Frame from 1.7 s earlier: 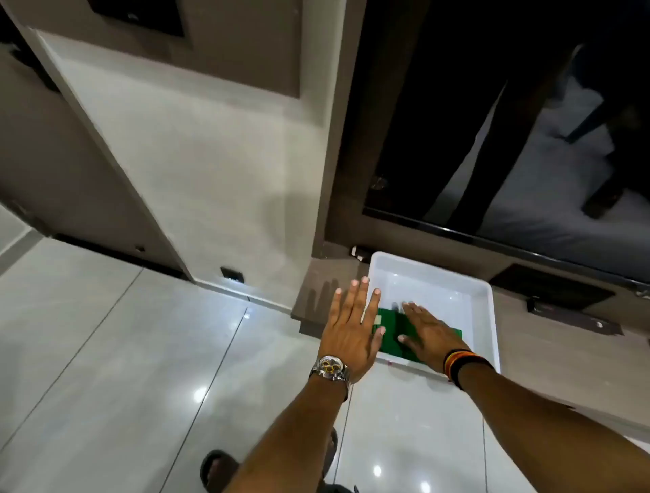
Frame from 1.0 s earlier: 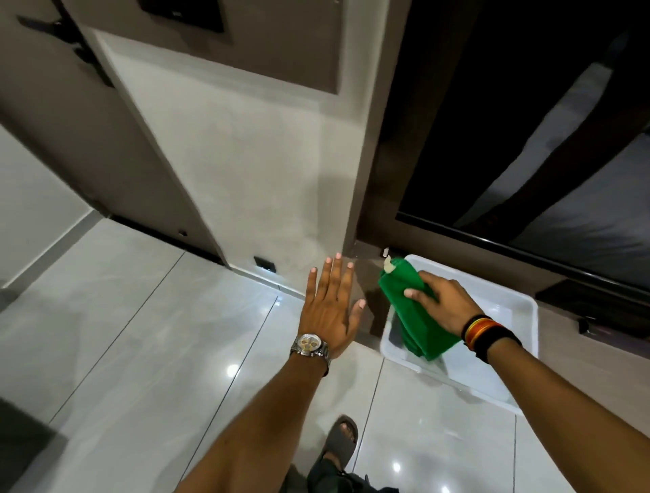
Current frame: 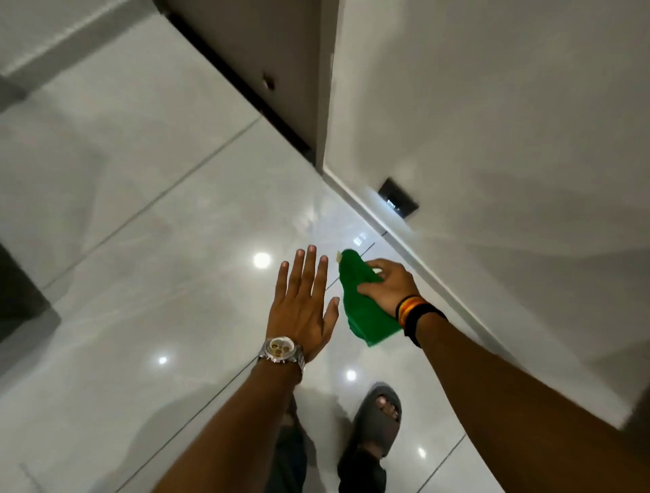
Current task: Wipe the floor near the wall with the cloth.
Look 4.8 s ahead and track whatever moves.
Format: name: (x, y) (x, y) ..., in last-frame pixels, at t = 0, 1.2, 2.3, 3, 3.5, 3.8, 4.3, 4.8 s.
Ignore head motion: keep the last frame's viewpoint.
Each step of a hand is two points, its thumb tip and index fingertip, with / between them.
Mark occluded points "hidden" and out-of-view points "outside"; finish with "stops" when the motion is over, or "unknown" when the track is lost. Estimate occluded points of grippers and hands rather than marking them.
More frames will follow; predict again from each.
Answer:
green cloth: (366, 300) (348, 230) (352, 230) (353, 231) (374, 253) (357, 236) (378, 256) (380, 256)
left hand: (336, 298)/(323, 259) (320, 247)/(310, 227) (320, 247)/(311, 227) (321, 246)/(311, 227) (324, 253)/(311, 236) (339, 262)/(324, 245) (340, 263)/(326, 247) (346, 270)/(333, 252)
right hand: (357, 291)/(357, 271) (338, 236)/(342, 217) (342, 224)/(342, 208) (340, 225)/(341, 208) (363, 248)/(364, 230) (344, 229)/(346, 213) (367, 253)/(366, 234) (363, 253)/(365, 233)

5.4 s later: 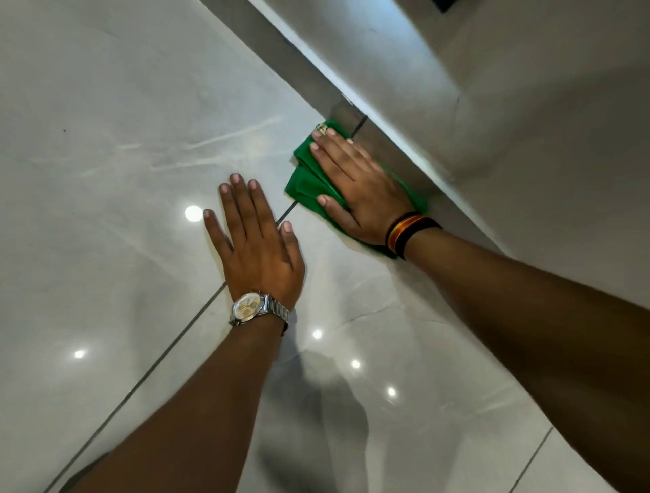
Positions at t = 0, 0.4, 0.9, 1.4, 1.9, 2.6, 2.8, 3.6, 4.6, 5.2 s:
green cloth: (352, 187) (363, 194) (397, 233) (391, 230) (411, 244) (396, 229) (397, 236) (355, 222) (356, 178) (423, 245)
left hand: (279, 223)/(243, 182) (268, 211)/(235, 167) (267, 211)/(234, 166) (268, 211)/(235, 166) (268, 211)/(235, 166) (269, 211)/(237, 166) (261, 207)/(232, 160) (258, 201)/(223, 154) stops
right hand: (317, 188)/(317, 138) (326, 188)/(323, 145) (369, 216)/(367, 180) (363, 213)/(362, 177) (380, 233)/(379, 196) (368, 219)/(366, 182) (374, 225)/(372, 188) (363, 194)/(347, 193) (337, 197)/(338, 157) (404, 257)/(406, 216)

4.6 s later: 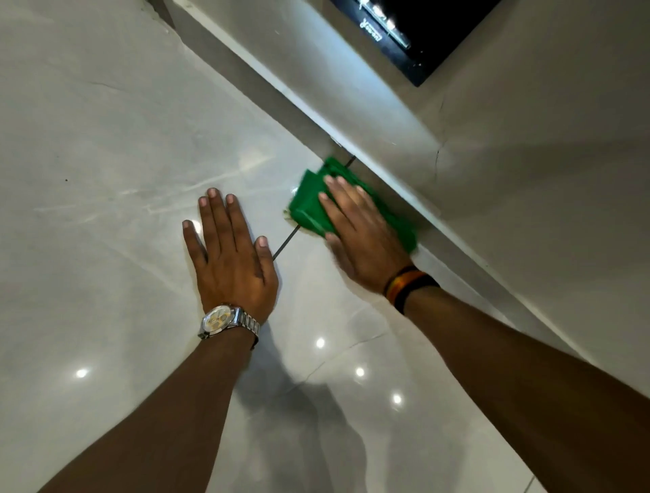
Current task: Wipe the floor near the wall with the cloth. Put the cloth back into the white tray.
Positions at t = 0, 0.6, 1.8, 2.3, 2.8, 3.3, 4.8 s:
green cloth: (348, 210) (416, 272) (217, 107) (190, 85) (225, 117) (273, 329) hidden
left hand: (254, 238)/(219, 195) (254, 237)/(219, 196) (189, 206)/(154, 160) (194, 205)/(161, 162) (189, 206)/(161, 163) (33, 492)/(7, 370) unknown
right hand: (331, 229)/(330, 191) (399, 283)/(398, 243) (190, 118)/(189, 71) (169, 102)/(166, 54) (200, 121)/(198, 80) (315, 370)/(269, 319) unknown

